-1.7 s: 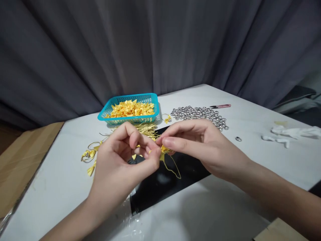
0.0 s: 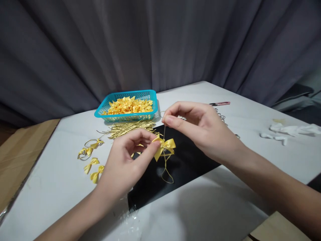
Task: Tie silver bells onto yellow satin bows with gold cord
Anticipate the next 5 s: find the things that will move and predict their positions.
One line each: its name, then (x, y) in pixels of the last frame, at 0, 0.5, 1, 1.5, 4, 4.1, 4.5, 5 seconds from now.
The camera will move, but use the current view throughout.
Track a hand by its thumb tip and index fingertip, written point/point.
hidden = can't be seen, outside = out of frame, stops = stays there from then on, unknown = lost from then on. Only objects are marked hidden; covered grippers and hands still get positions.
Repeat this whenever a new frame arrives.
yellow satin bow: (164, 146) (164, 146) (165, 146) (169, 150) (139, 160) (143, 167) (151, 170) (151, 169)
thin gold cord with needle: (166, 163) (164, 164) (163, 165) (169, 137) hidden (160, 195) (155, 200) (153, 192)
left hand: (162, 142)/(160, 146) (162, 142)/(159, 145) (161, 137)/(167, 133) (163, 144)/(170, 147) (136, 156)/(128, 159) (140, 162)/(133, 165) (147, 169)/(137, 168) (150, 172)/(142, 171)
right hand: (160, 120)/(165, 124) (159, 109)/(162, 116) (159, 117)/(162, 122) (173, 78)/(178, 88) unknown

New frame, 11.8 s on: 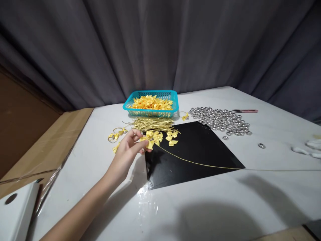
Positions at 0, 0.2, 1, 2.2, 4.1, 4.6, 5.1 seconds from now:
yellow satin bow: (149, 141) (154, 145) (164, 148) (162, 150) (158, 151) (151, 146) (150, 143)
thin gold cord with needle: hidden (203, 161) (158, 162) (175, 162) hidden hidden (181, 162)
left hand: (151, 140)/(141, 139) (156, 147)/(148, 143) (164, 148)/(159, 143) (160, 145)/(156, 151) (161, 152)/(156, 151) (154, 147)/(149, 145) (152, 140)/(148, 140)

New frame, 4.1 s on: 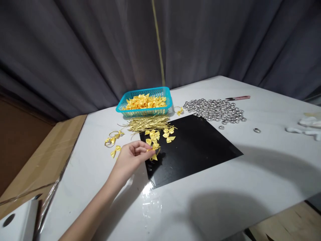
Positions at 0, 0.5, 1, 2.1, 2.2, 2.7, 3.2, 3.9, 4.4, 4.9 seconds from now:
yellow satin bow: (154, 150) (147, 146) (145, 143) (157, 160) (158, 160) (149, 146) (152, 148) (155, 152) (152, 150) (158, 155)
thin gold cord with needle: hidden hidden (175, 159) (218, 149) (219, 150) (182, 168) (168, 167) (173, 157) (169, 153) (177, 156)
left hand: (157, 151)/(152, 151) (150, 147)/(145, 145) (147, 140)/(142, 140) (158, 164)/(155, 161) (157, 162)/(154, 159) (149, 148)/(145, 145) (155, 149)/(150, 148) (156, 154)/(150, 151) (151, 149)/(141, 149) (158, 156)/(148, 155)

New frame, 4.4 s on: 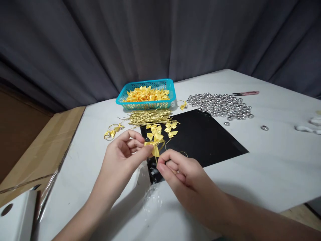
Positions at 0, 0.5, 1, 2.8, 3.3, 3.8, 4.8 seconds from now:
yellow satin bow: (154, 145) (162, 150) (162, 151) (121, 123) (150, 152) (160, 153) (157, 146)
thin gold cord with needle: (173, 149) (182, 152) (182, 152) hidden hidden (192, 154) (173, 170)
left hand: (154, 144)/(142, 143) (161, 152)/(151, 150) (164, 154)/(153, 155) (123, 125)/(112, 128) (149, 154)/(145, 148) (162, 157)/(153, 150) (157, 149)/(151, 143)
right hand: (160, 164)/(161, 174) (164, 175)/(170, 182) (167, 179)/(174, 183) unknown

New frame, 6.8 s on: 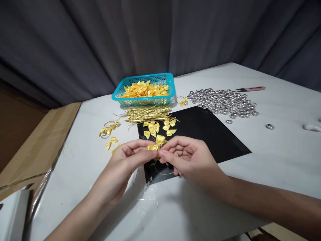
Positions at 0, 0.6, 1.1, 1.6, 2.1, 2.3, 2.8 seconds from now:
yellow satin bow: (157, 145) (159, 144) (145, 140) (152, 158) (156, 157) (151, 151) (146, 143)
thin gold cord with needle: (161, 173) (162, 173) (171, 161) (174, 166) (151, 153) (149, 145) (163, 159)
left hand: (160, 151)/(157, 147) (161, 146)/(159, 151) (148, 137)/(144, 139) (157, 152)/(156, 154) (159, 154)/(153, 157) (152, 151)/(135, 155) (145, 145)/(126, 156)
right hand: (157, 158)/(162, 155) (155, 161)/(162, 156) (163, 152)/(167, 159) (153, 145)/(153, 150) (143, 138)/(147, 139) (144, 134)/(148, 134) (148, 133)/(152, 133)

